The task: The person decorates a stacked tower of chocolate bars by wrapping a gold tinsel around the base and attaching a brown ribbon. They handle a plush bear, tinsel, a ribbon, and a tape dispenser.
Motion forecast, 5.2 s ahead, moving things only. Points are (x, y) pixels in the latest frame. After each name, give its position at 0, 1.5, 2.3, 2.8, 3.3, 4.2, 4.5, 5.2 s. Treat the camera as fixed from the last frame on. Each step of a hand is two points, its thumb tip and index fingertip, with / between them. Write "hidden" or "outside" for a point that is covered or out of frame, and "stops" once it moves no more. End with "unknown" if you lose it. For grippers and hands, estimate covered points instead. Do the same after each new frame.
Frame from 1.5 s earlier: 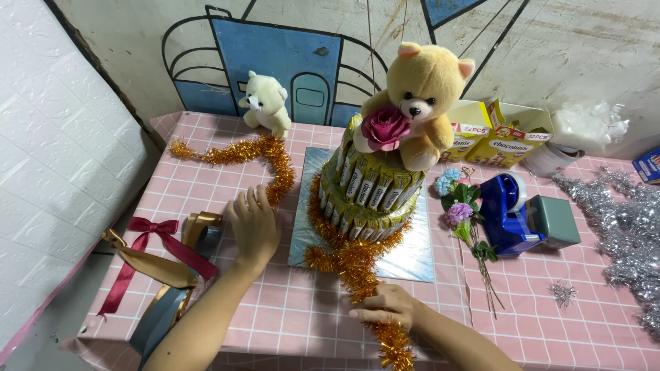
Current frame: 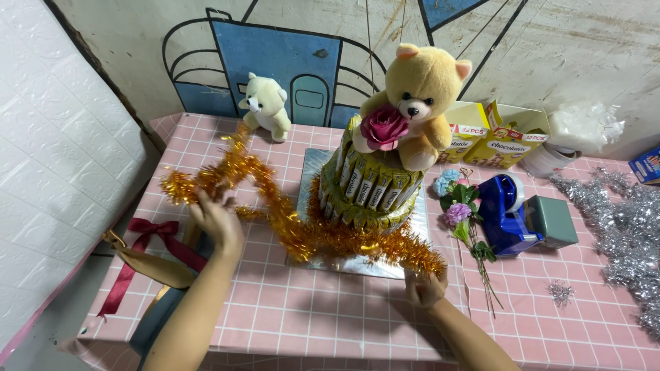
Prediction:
gold tinsel garland: (351, 243) (342, 247) (365, 280) (418, 260) (433, 243) (432, 252) (440, 238) (432, 205)
gold tinsel garland: (219, 175) (182, 181) stops
left hand: (202, 189)/(199, 192) (320, 225)/(311, 217) (347, 266)/(353, 268) (338, 253)/(340, 252) (346, 262)/(354, 257) (345, 265)/(339, 240) (312, 221)/(317, 213) (366, 99)/(365, 94)
right hand: (408, 277)/(411, 281) (411, 224)/(413, 225) (368, 291)/(360, 267) (422, 228)/(416, 224) (383, 261)/(374, 259) (398, 267)/(383, 269) (474, 224)/(478, 222) (418, 108)/(404, 91)

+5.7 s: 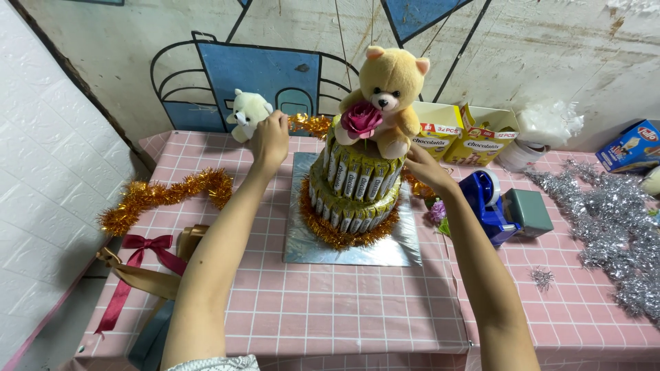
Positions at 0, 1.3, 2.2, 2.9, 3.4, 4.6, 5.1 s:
gold tinsel garland: (322, 127) (403, 184) (402, 194) (394, 196) (365, 218) (353, 220) (352, 216)
left hand: (287, 116)/(288, 127) (316, 227)/(328, 221) (329, 220)/(335, 210) (351, 216)/(356, 207) (347, 218)/(354, 211) (350, 231)/(353, 213) (345, 225)/(354, 215)
right hand: (398, 158)/(395, 139) (393, 220)/(381, 215) (407, 226)/(399, 217) (371, 227)/(365, 215) (366, 224)/(369, 218) (362, 224)/(358, 222) (356, 241)/(356, 228)

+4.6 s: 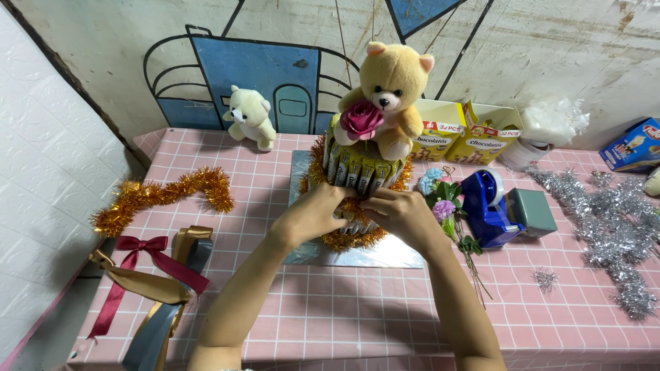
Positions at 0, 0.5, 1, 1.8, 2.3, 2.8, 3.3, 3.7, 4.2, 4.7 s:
left hand: (352, 219)/(355, 202) (347, 213)/(356, 203) (345, 208)/(350, 209) (337, 200)/(344, 205) (339, 200)/(345, 204) (335, 205)/(338, 209) (335, 213)/(329, 213) (344, 208)/(347, 203) (324, 159)/(316, 171) (320, 175)/(318, 151)
right hand: (364, 212)/(360, 210) (358, 229)/(359, 216) (373, 218)/(373, 213) (369, 200)/(372, 204) (369, 226)/(369, 208) (376, 213)/(373, 204) (371, 220)/(372, 213) (385, 210)/(381, 211) (412, 174)/(414, 182) (406, 184)/(398, 167)

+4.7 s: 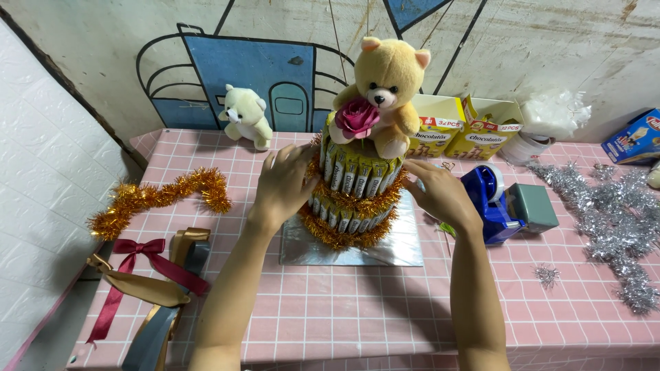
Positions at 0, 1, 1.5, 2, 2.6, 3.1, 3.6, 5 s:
left hand: (318, 175)/(316, 151) (351, 208)/(351, 206) (351, 208)/(348, 208) (348, 209)/(345, 211) (368, 215)/(364, 215) (336, 254)/(338, 239) (333, 238)/(335, 235) (333, 246)/(336, 244)
right hand: (406, 183)/(397, 166) (366, 205)/(364, 208) (366, 209)/(367, 211) (367, 206)/(367, 210) (391, 240)/(376, 244) (349, 246)/(346, 246) (347, 238)/(346, 240) (358, 238)/(356, 234)

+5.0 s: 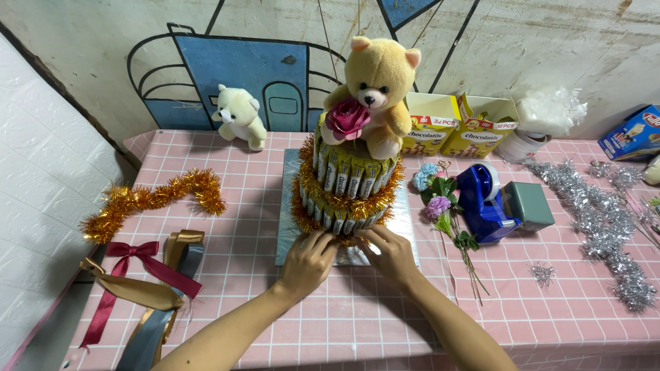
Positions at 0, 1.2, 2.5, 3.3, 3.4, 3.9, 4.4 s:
left hand: (332, 249)/(335, 247) (347, 287)/(345, 258) (346, 275)/(340, 248) (345, 277)/(342, 247) (346, 280)/(341, 251) (350, 282)/(345, 249) (351, 283)/(342, 248)
right hand: (357, 240)/(355, 236) (354, 264)/(342, 251) (359, 252)/(350, 244) (356, 261)/(352, 246) stops

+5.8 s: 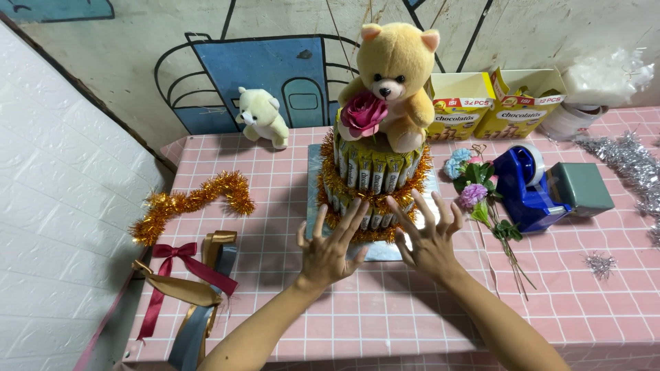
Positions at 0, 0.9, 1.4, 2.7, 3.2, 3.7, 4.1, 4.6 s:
left hand: (364, 248)/(367, 209) (367, 245)/(366, 206) (367, 245)/(367, 206) (368, 245)/(365, 207) (365, 248)/(362, 210) (356, 239)/(345, 210) (346, 230)/(339, 217) (322, 217)/(309, 214)
right hand: (402, 227)/(389, 203) (388, 228)/(379, 205) (386, 230)/(383, 200) (388, 228)/(384, 212) (397, 224)/(389, 204) (407, 232)/(399, 222) (385, 261)/(381, 259) (389, 267)/(375, 256)

